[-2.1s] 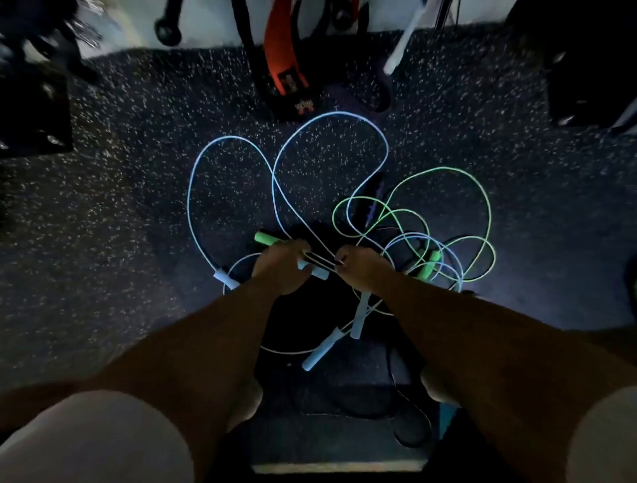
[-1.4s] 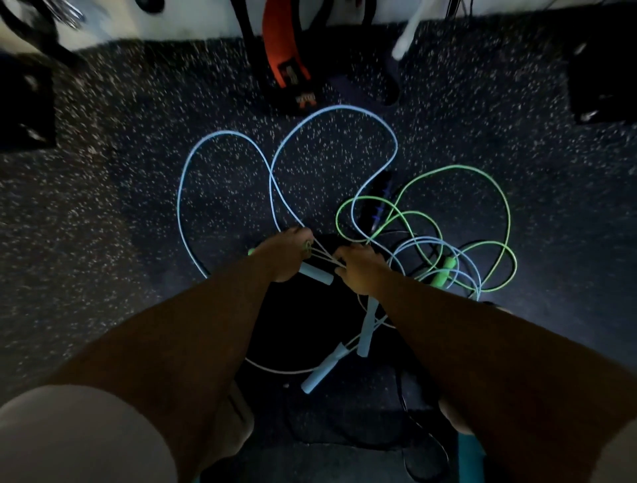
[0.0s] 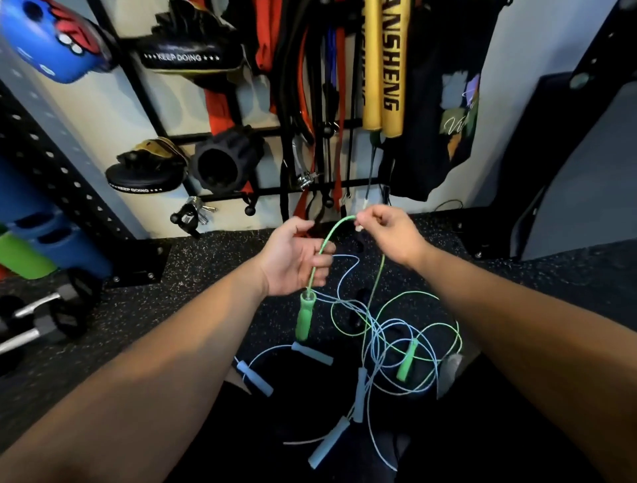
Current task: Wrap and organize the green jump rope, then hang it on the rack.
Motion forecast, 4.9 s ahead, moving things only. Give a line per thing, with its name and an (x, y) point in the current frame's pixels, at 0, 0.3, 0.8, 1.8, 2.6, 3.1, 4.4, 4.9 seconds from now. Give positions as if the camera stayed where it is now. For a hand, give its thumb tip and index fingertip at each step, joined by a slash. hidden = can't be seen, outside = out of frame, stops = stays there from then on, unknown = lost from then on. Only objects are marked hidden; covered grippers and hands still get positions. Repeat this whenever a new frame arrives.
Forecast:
green jump rope: (378, 274) (346, 275) (336, 246) (325, 261) (308, 232) (331, 259) (300, 227) (323, 249)
left hand: (318, 226)/(336, 255) (331, 202)/(363, 227) (304, 174)/(341, 200) (322, 198)/(350, 262) (259, 182)/(320, 200) (323, 206)/(360, 253) (273, 186)/(322, 217) (290, 187)/(335, 248)
right hand: (355, 217)/(353, 227) (344, 224)/(341, 222) (340, 241)/(343, 256) (331, 241)/(341, 236) (334, 262)/(338, 279) (333, 243)/(339, 243) (321, 241)/(316, 239) (329, 227)/(336, 233)

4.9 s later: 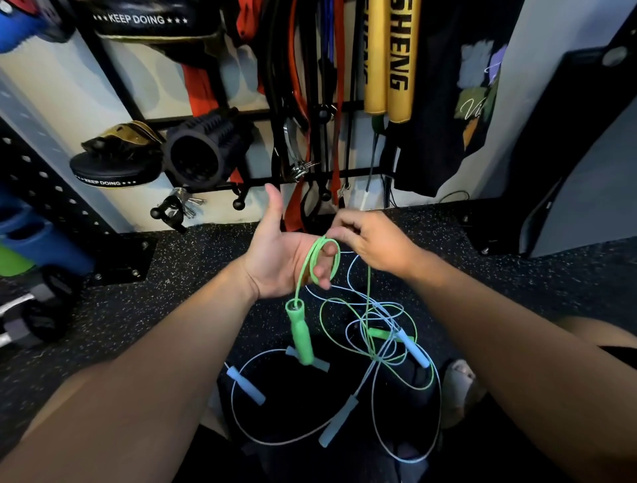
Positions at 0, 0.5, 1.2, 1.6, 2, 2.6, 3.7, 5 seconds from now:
green jump rope: (317, 259) (295, 223) (313, 264) (315, 244) (270, 212) (312, 263) (283, 230) (268, 215)
left hand: (276, 186)/(332, 260) (205, 172)/(312, 187) (297, 206)/(342, 274) (255, 180)/(332, 241) (181, 171)/(282, 175) (297, 206)/(337, 274) (254, 189)/(312, 222) (217, 178)/(289, 195)
right hand: (325, 232)/(333, 238) (323, 258)/(331, 276) (325, 236)/(324, 231) (335, 226)/(341, 247) (327, 271)/(322, 282) (323, 229)/(325, 226) (314, 254)/(319, 261) (314, 257)/(310, 262)

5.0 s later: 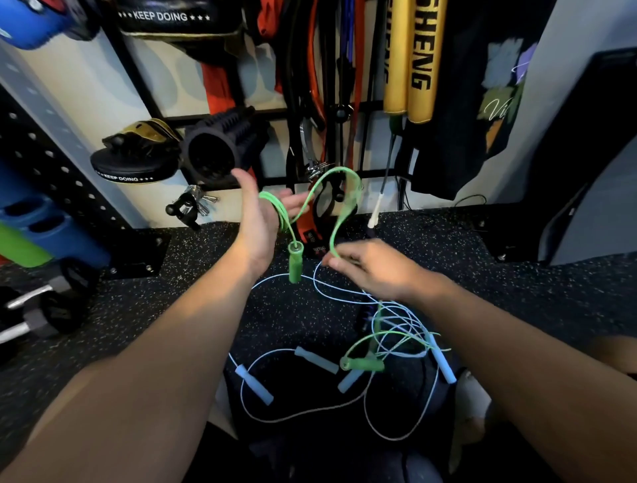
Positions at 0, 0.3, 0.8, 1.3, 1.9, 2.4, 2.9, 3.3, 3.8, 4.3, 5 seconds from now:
green jump rope: (284, 214) (316, 254) (309, 242) (323, 249) (327, 247) (297, 223) (334, 272) (320, 235) (307, 243) (330, 267) (299, 227)
left hand: (235, 176)/(305, 194) (304, 203)/(349, 253) (283, 192)/(338, 247) (294, 189)/(357, 261) (269, 180)/(348, 245) (239, 184)/(311, 199) (317, 207)/(354, 281) (252, 184)/(336, 224) (277, 197)/(335, 232) (295, 201)/(343, 277) (239, 187)/(315, 205)
right hand: (329, 258)/(324, 263) (350, 220)/(346, 227) (381, 262)/(398, 225) (348, 246)/(348, 239) (348, 242)/(346, 246) (328, 271)/(329, 283) (341, 247)/(351, 244) (343, 267)/(340, 278) (320, 261)/(326, 268) (344, 241)/(355, 248) (337, 275)/(336, 292)

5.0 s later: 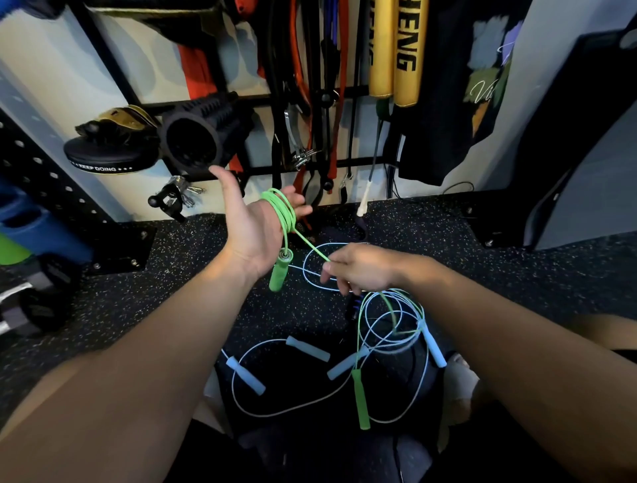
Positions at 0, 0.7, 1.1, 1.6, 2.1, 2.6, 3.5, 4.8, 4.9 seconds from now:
green jump rope: (284, 214) (328, 251) (306, 219) (293, 219) (326, 266) (308, 222) (327, 272) (318, 260) (321, 273)
left hand: (219, 173)/(300, 192) (289, 185)/(345, 260) (238, 169)/(327, 209) (240, 177)/(308, 200) (309, 193)/(344, 278) (238, 168)/(322, 214) (315, 200)/(350, 279) (322, 208)/(346, 270) (321, 208)/(343, 285)
right hand: (324, 263)/(324, 280) (334, 221)/(355, 231) (335, 242)/(337, 261) (318, 258)/(322, 273) (334, 241)/(358, 236) (337, 247)/(341, 262) (331, 246)/(348, 246) (322, 260)/(332, 273) (321, 261)/(333, 267)

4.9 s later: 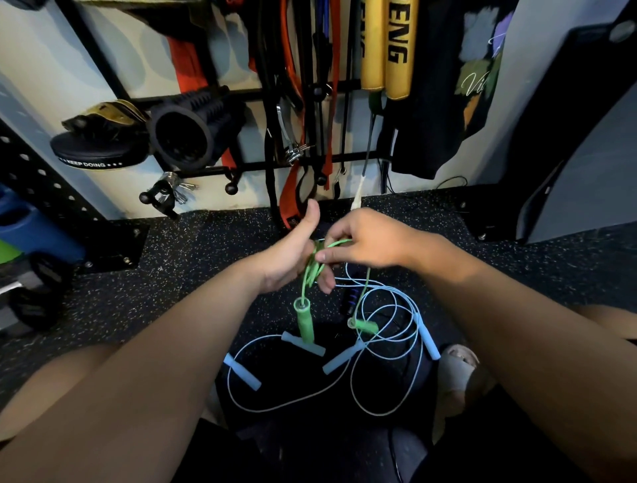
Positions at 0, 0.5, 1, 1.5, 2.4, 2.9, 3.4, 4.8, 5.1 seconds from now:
green jump rope: (314, 267) (320, 244) (273, 196) (306, 256) (292, 218) (286, 219) (304, 235) (326, 218) (324, 202)
left hand: (312, 201)/(336, 279) (262, 168)/(320, 247) (192, 155)/(294, 173) (303, 194)/(335, 259) (226, 158)/(289, 211) (245, 160)/(306, 204) (272, 170)/(303, 237) (321, 198)/(326, 204) (317, 191)/(325, 187)
right hand: (314, 254)/(326, 261) (338, 205)/(350, 239) (317, 258)/(321, 282) (304, 247)/(322, 254) (310, 243)/(299, 254) (304, 264)/(295, 249) (322, 215)/(310, 204) (334, 203)/(326, 198) (331, 191)/(328, 185)

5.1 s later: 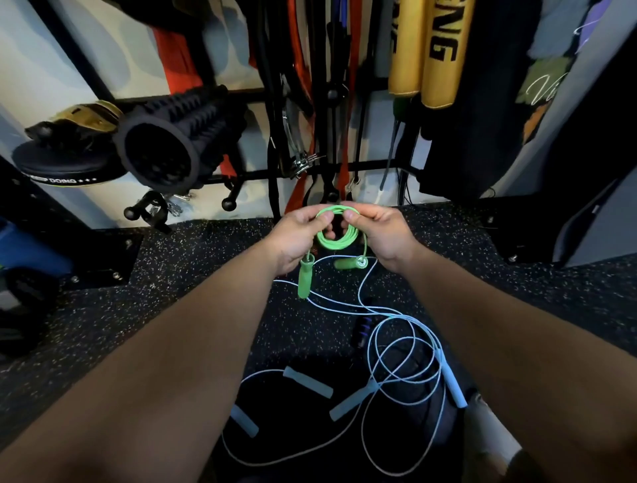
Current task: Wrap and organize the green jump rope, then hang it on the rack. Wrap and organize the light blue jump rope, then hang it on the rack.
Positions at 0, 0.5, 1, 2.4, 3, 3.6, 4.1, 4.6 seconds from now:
green jump rope: (336, 231) (332, 206) (331, 199) (332, 193) stops
light blue jump rope: (373, 381) (373, 381) (373, 381) (373, 381) (373, 381) (373, 381) (322, 394) (304, 366)
left hand: (329, 218)/(338, 213) (322, 199)/(324, 192) (321, 193)/(323, 184) (320, 205)/(311, 197) (323, 274)/(318, 269) (328, 349)/(324, 343) (287, 374)/(288, 363) (287, 375)/(277, 370)
right hand: (345, 218)/(341, 209) (341, 194)/(340, 188) (339, 189)/(337, 182) (344, 213)/(345, 197) (356, 272)/(357, 261) (359, 341)/(357, 334) (319, 372)/(311, 372) (314, 370)/(313, 368)

